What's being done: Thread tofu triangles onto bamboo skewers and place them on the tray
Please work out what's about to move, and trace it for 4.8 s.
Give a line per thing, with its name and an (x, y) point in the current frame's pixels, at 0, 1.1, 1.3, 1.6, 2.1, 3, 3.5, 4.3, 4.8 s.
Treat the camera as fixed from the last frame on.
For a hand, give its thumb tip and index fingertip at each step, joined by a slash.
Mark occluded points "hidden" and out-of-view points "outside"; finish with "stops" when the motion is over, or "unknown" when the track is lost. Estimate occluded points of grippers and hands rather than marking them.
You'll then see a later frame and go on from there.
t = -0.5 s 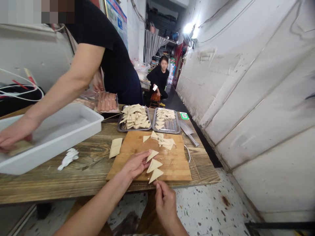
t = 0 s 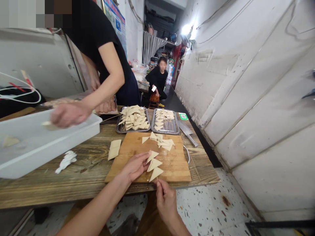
bamboo skewer with tofu triangles: (155, 168) (179, 126) (174, 117) (169, 113) (170, 117) (173, 125) stops
tofu triangle: (153, 155) (177, 119) (172, 113) (168, 109) (170, 113) (173, 121) stops
left hand: (151, 154)/(154, 153) (137, 154)/(137, 151) (138, 156)/(137, 152) (137, 159)/(137, 155) (138, 159)/(138, 155) (136, 162)/(138, 158) unknown
right hand: (159, 183)/(153, 184) (184, 138)/(182, 139) (177, 125)/(179, 126) (170, 119)/(172, 118) unknown

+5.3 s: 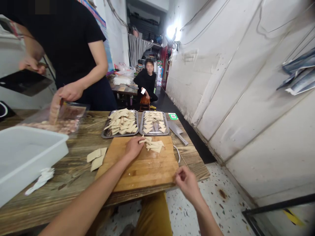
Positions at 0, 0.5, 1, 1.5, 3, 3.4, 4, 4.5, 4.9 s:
thin bamboo skewer: (173, 170) (145, 164) (130, 174) (129, 176) (132, 178) (134, 177) (139, 175) (146, 172) (149, 171)
tofu triangle: (142, 141) (127, 156) (120, 158) (121, 158) (127, 164) (128, 165) (137, 173) (148, 178) (151, 179)
left hand: (143, 142)/(144, 138) (127, 156)/(128, 150) (118, 157)/(119, 156) (117, 157)/(119, 156) (124, 162)/(126, 160) (125, 163)/(128, 161) (136, 170)/(139, 169) (130, 159)/(129, 154) (136, 144)/(131, 144)
right hand: (179, 176)/(177, 176) (151, 187)/(147, 177) (141, 197)/(136, 185) (141, 198)/(135, 186) (140, 201)/(137, 187) (142, 200)/(137, 186) (142, 191)/(138, 195) (149, 185)/(144, 191) (152, 185)/(148, 191)

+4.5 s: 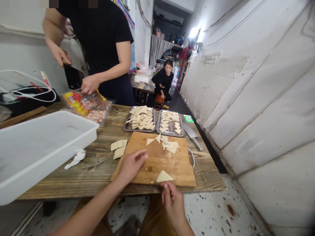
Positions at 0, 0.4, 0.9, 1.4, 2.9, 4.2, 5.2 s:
thin bamboo skewer: (162, 171) (165, 170) (164, 170) (157, 174) (156, 174) (157, 174) (167, 167)
tofu triangle: (164, 177) (166, 179) (166, 178) (160, 183) (159, 185) (160, 183) (169, 173)
tofu triangle: (150, 141) (151, 140) (154, 147) (147, 150) (151, 155) (154, 158) (167, 164)
left hand: (149, 155)/(147, 150) (153, 141)/(148, 140) (154, 148)/(154, 144) (145, 149)/(147, 145) (150, 152)/(153, 151) (153, 155)/(156, 154) (162, 147)/(161, 146)
right hand: (165, 184)/(159, 190) (168, 185)/(162, 190) (167, 185)/(162, 190) (162, 192)/(155, 195) (162, 191)/(155, 198) (162, 190)/(156, 196) (170, 179)/(165, 186)

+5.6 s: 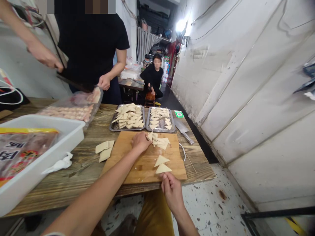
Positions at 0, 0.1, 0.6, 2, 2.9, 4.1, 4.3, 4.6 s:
thin bamboo skewer: (161, 163) (162, 164) (161, 167) (149, 173) stops
tofu triangle: (163, 169) (163, 170) (163, 173) (153, 183) (153, 182) (151, 175) stops
tofu triangle: (161, 161) (162, 161) (160, 163) (149, 174) (150, 173) (147, 167) (147, 170) (146, 170)
tofu triangle: (150, 136) (150, 137) (149, 145) (141, 154) (145, 155) (143, 159) stops
left hand: (153, 142)/(151, 139) (152, 141)/(151, 138) (150, 142)/(151, 139) (141, 152)/(145, 150) (143, 153)/(147, 151) (144, 160)/(145, 155) (148, 162)/(149, 159) (145, 161)/(146, 158)
right hand: (164, 174)/(159, 181) (165, 175)/(159, 180) (164, 178)/(159, 184) (155, 190)/(149, 196) (154, 187)/(149, 196) (159, 183)/(154, 185) (158, 182)/(152, 182) (158, 182)/(152, 183)

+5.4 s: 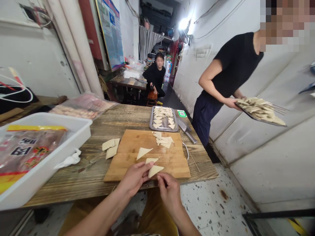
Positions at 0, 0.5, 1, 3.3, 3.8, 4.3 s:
thin bamboo skewer: (151, 165) (150, 164) (149, 160) (169, 123) stops
tofu triangle: (155, 170) (154, 171) (154, 165) (170, 126) stops
tofu triangle: (151, 161) (148, 158) (147, 158) (169, 122) stops
tofu triangle: (143, 153) (141, 153) (142, 150) (168, 119) stops
thin bamboo skewer: (194, 161) (194, 161) (194, 161) (194, 161) (198, 160) (201, 158)
right hand: (160, 177)/(155, 177) (160, 178)/(155, 178) (159, 175)/(154, 177) (178, 114)/(178, 115) (196, 163)/(195, 164) (207, 172)/(205, 172)

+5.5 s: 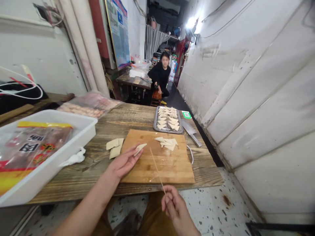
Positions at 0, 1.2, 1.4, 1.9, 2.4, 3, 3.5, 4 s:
thin bamboo skewer: (157, 170) (149, 171) (150, 172) (151, 174) (152, 175) (154, 173) (165, 163) (173, 170)
tofu triangle: (140, 148) (140, 152) (141, 152) (144, 155) (147, 157) (151, 162) (166, 165) (173, 168)
left hand: (137, 151)/(139, 143) (137, 150)/(139, 146) (138, 151)/(140, 147) (142, 154)/(144, 151) (144, 156)/(146, 153) (149, 161)/(151, 157) (159, 150)/(158, 145) (165, 142)/(162, 141)
right hand: (166, 195)/(161, 193) (163, 200)/(156, 186) (163, 200)/(157, 186) (162, 202)/(157, 187) (161, 203)/(156, 187) (162, 197)/(156, 184) (170, 182)/(164, 179) (177, 185)/(171, 181)

